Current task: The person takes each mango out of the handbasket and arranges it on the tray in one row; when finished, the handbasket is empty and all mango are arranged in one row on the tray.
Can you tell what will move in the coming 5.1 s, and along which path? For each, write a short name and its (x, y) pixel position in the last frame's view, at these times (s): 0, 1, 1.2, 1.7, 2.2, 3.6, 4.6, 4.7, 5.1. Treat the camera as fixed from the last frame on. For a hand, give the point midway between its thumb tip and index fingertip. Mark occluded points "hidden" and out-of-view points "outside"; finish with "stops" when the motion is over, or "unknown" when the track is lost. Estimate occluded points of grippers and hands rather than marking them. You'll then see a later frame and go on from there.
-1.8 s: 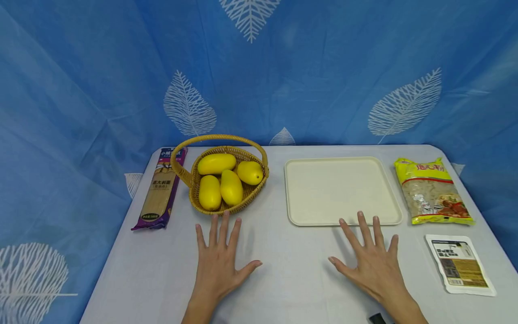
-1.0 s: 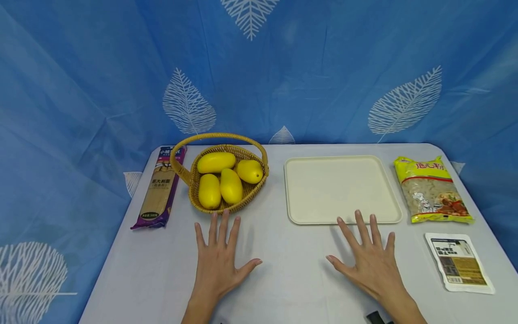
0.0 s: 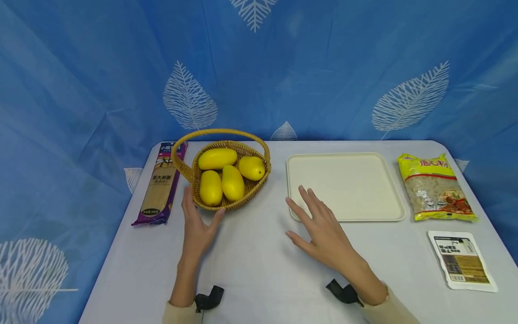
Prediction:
yellow mango: (233, 183) (233, 183) (233, 183) (233, 183) (230, 183) (232, 179) (239, 176) (240, 179) (249, 181)
right hand: (290, 217) (247, 186) (239, 185) (221, 184) (221, 184) (225, 185) (233, 186) (235, 189) (245, 194)

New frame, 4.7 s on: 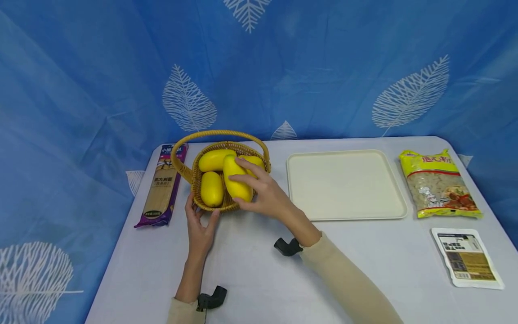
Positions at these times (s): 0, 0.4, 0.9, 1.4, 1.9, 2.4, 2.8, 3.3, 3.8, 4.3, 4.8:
yellow mango: (238, 179) (246, 181) (278, 172) (307, 164) (306, 174) (306, 178) (306, 178) (304, 178) (300, 178) stops
right hand: (233, 189) (243, 194) (276, 184) (303, 172) (301, 179) (300, 184) stops

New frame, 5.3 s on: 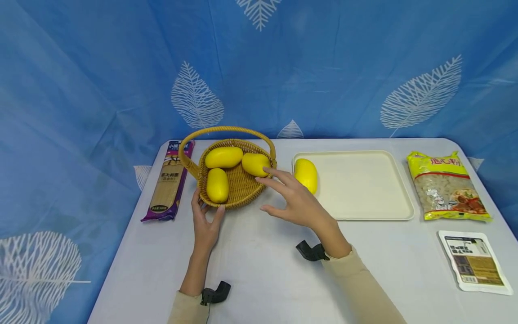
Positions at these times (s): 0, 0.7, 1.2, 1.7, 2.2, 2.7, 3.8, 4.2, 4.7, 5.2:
yellow mango: (256, 165) (249, 170) (248, 170) (246, 172) (246, 171) (245, 170) (255, 176) (269, 178) (289, 171) (326, 163)
right hand: (262, 194) (241, 180) (240, 176) (239, 177) (240, 177) (239, 176) (251, 187) (264, 190) (288, 182) (323, 171)

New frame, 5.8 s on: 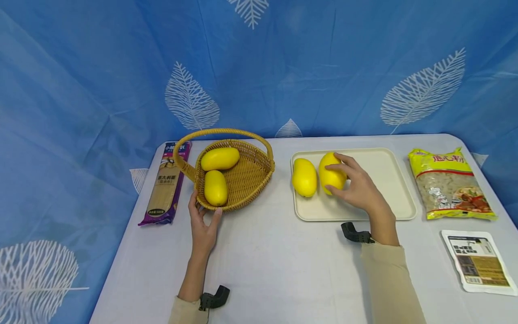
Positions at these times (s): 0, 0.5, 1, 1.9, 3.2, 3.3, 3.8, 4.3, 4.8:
right hand: (330, 179) (329, 183) (329, 183) (333, 179) (256, 194) (250, 194) (228, 189) (213, 188) (208, 193)

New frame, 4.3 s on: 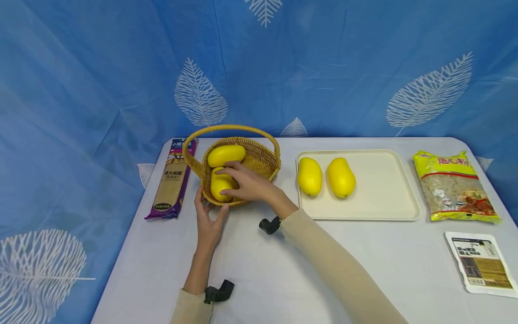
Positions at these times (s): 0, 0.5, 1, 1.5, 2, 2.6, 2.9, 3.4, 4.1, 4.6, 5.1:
yellow mango: (222, 184) (222, 184) (223, 184) (223, 184) (222, 183) (228, 175) (233, 175) (248, 183) (292, 178) (324, 167) (358, 160)
right hand: (220, 184) (215, 189) (218, 193) (220, 192) (220, 192) (226, 184) (232, 186) (249, 197) (293, 196) (325, 182) (358, 172)

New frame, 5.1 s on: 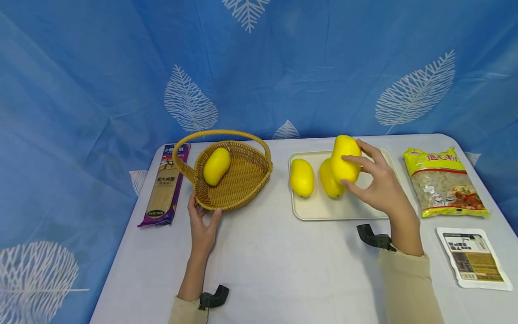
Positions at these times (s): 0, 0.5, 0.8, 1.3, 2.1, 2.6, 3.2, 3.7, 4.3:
yellow mango: (346, 160) (363, 167) (360, 172) stops
right hand: (348, 171) (365, 174) (362, 178) (362, 180) (362, 179) (363, 177) (352, 176) (325, 182) (265, 196)

